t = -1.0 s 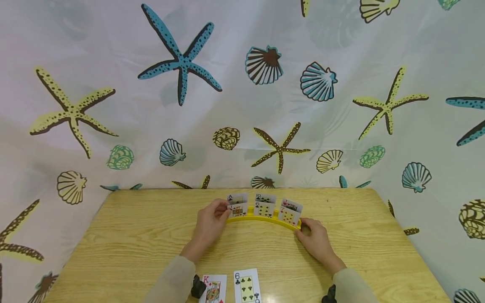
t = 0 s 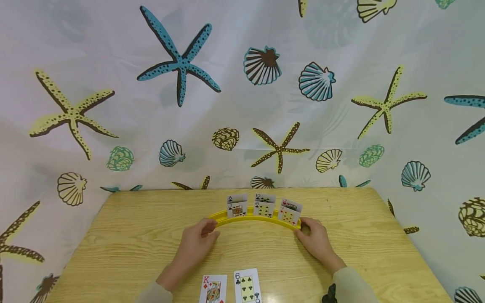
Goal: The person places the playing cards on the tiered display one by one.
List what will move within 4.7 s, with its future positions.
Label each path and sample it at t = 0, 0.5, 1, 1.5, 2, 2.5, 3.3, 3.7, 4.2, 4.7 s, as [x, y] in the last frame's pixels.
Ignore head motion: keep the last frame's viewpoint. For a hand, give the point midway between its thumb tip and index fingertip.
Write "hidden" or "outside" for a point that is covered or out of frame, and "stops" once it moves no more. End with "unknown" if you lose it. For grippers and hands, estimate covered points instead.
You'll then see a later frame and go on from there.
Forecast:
king of diamonds playing card: [213, 292] [213, 292] [213, 292] [213, 292] [213, 291] [214, 291] [212, 292] [209, 282] [202, 245] [202, 223]
left hand: [209, 220] [202, 240] [200, 262] [200, 271] [200, 275] [199, 274] [198, 270] [194, 256] [187, 229] [187, 212]

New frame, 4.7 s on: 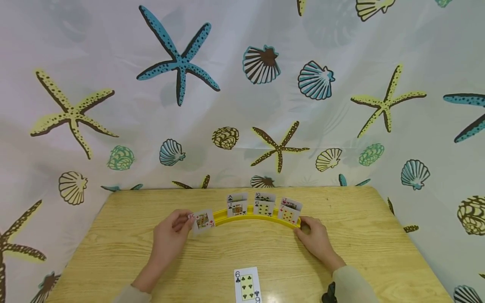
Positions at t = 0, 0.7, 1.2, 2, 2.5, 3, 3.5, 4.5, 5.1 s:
king of diamonds playing card: [202, 221] [204, 208] [209, 206] [213, 207] stops
left hand: [187, 210] [189, 200] [193, 199] [198, 200] [200, 200] [196, 207] [211, 232] [230, 270] [230, 270]

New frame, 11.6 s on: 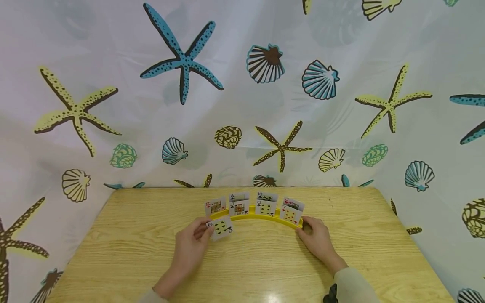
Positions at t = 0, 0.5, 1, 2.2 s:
six of clubs playing card: [221, 227] [216, 218] [217, 215] hidden

